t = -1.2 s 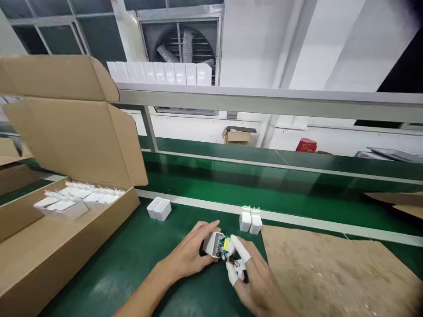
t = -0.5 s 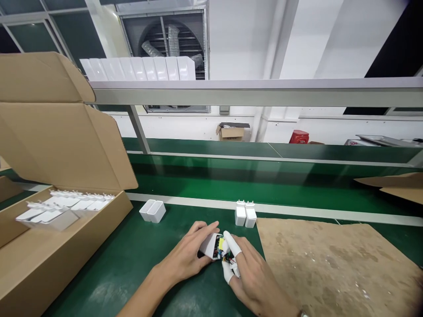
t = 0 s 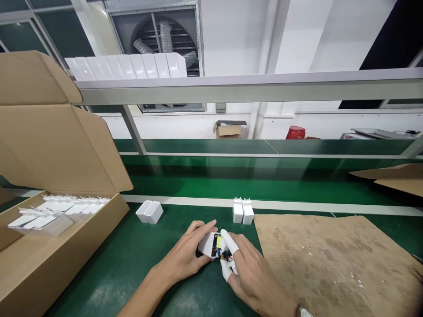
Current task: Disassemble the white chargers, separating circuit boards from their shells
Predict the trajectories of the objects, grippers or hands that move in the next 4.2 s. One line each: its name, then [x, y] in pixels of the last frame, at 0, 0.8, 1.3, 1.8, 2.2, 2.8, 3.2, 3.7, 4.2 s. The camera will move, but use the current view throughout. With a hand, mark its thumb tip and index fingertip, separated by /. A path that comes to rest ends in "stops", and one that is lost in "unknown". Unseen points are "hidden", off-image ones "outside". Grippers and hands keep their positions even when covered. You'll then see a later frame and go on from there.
white charger shell: [208, 245] [210, 247] [215, 248] [208, 247] [214, 241] [213, 246] [213, 244] [217, 243] [213, 242]
circuit board with white plug cap: [221, 247] [220, 248] [221, 242] [212, 235] [220, 228] [213, 233] [213, 231] hidden hidden
left hand: [209, 252]/[216, 220] [213, 255]/[219, 223] [214, 258]/[220, 229] [202, 240]/[207, 214] [204, 244]/[200, 210] [203, 232]/[200, 207] [205, 231]/[206, 211] [217, 255]/[209, 215] [221, 268]/[216, 222]
right hand: [238, 268]/[222, 242] [236, 265]/[221, 249] [233, 248]/[230, 226] [221, 254]/[209, 243] [224, 249]/[214, 243] [226, 251]/[216, 250] [225, 251]/[217, 246] [225, 236]/[217, 236] unknown

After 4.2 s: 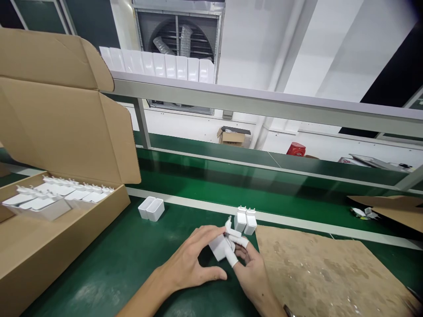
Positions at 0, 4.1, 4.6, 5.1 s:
left hand: [225, 276]/[225, 228] [77, 229]/[61, 236] [70, 213]/[60, 212] [152, 219]/[146, 214]

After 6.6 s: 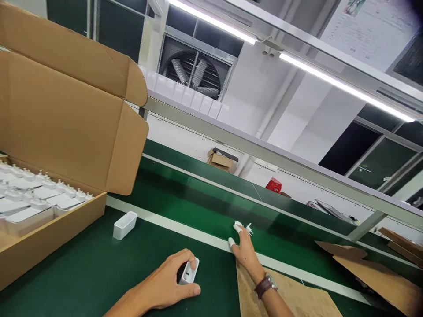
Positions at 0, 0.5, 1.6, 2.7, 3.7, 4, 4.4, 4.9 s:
white charger shell: [189, 272] [189, 270] [187, 271] [189, 286] [190, 288] stops
circuit board with white plug cap: [241, 228] [225, 249] [232, 281] [225, 288] [223, 289] stops
left hand: [196, 288]/[190, 274] [197, 285]/[192, 272] [189, 287]/[197, 245] [197, 301]/[210, 263] unknown
right hand: [233, 241]/[232, 228] [227, 243]/[223, 235] [229, 295]/[227, 265] [222, 312]/[225, 281] [222, 315]/[221, 281] [222, 314]/[221, 281] [221, 315]/[221, 282] [221, 310]/[223, 281]

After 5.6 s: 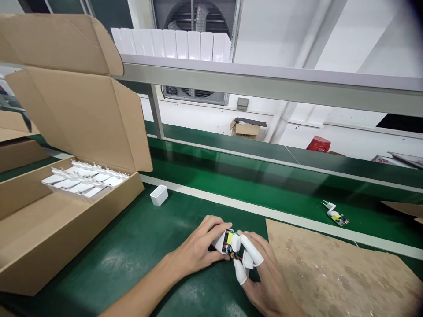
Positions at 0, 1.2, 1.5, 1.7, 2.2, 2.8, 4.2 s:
white charger shell: [221, 241] [229, 251] [226, 243] [226, 246] [227, 242] [230, 242] [234, 246]
circuit board with white plug cap: [233, 244] [220, 238] [226, 228] [224, 231] [217, 235] [218, 235] [230, 232]
left hand: [227, 256]/[233, 226] [222, 254]/[228, 220] [226, 254]/[223, 210] [227, 251]/[222, 208] [223, 245]/[227, 217] [222, 246]/[227, 219] [226, 233]/[224, 226]
right hand: [243, 261]/[241, 237] [237, 256]/[228, 243] [235, 251]/[224, 240] [236, 251]/[226, 239] [235, 252]/[224, 240] [236, 252]/[233, 234] [231, 257]/[240, 225]

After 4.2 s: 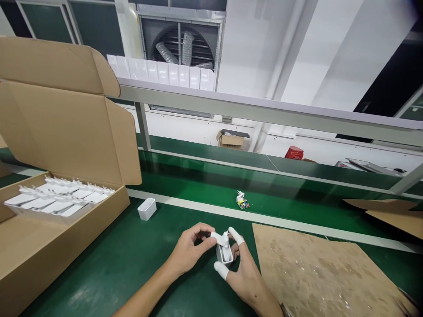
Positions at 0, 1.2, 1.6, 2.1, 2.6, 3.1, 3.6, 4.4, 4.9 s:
white charger shell: [225, 254] [219, 249] [243, 226] [273, 240] stops
circuit board with white plug cap: [221, 240] [220, 239] [243, 215] [275, 228] stops
white charger shell: [147, 209] [147, 209] [147, 209] [147, 209] [147, 209] [147, 209] [195, 237] [200, 242] [199, 239]
circuit board with white plug cap: [242, 201] [242, 201] [242, 201] [242, 201] [215, 190] [237, 269] [226, 265] [227, 245] [235, 245]
left hand: [217, 239]/[215, 234] [223, 258]/[219, 252] [250, 231]/[244, 226] [269, 231]/[262, 222] [217, 194]/[207, 185] [190, 222]/[190, 203] [205, 256]/[203, 223] [186, 240]/[201, 220] [204, 253]/[203, 216]
right hand: [222, 263]/[230, 231] [226, 272]/[231, 233] [220, 274]/[223, 261] [220, 268]/[217, 260] [225, 265]/[222, 256] [227, 267]/[227, 243] [235, 275]/[228, 241] [239, 254]/[238, 232] [241, 254]/[241, 233]

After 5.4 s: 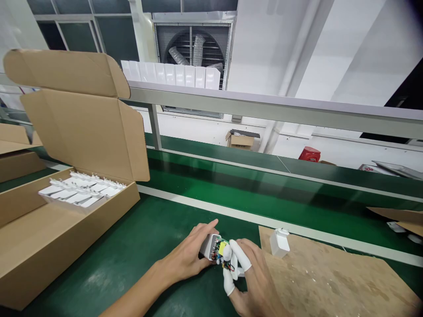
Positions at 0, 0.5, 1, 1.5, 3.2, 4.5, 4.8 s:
white charger shell: [211, 247] [212, 250] [212, 250] [212, 250] [212, 257] [216, 252] [219, 249]
circuit board with white plug cap: [223, 253] [231, 250] [232, 250] [234, 249] hidden [216, 231] [224, 223]
left hand: [212, 256]/[217, 220] [211, 256]/[220, 222] [212, 259]/[222, 223] [214, 262]/[222, 224] [206, 245]/[212, 217] [210, 234]/[214, 217] [216, 258]/[211, 212]

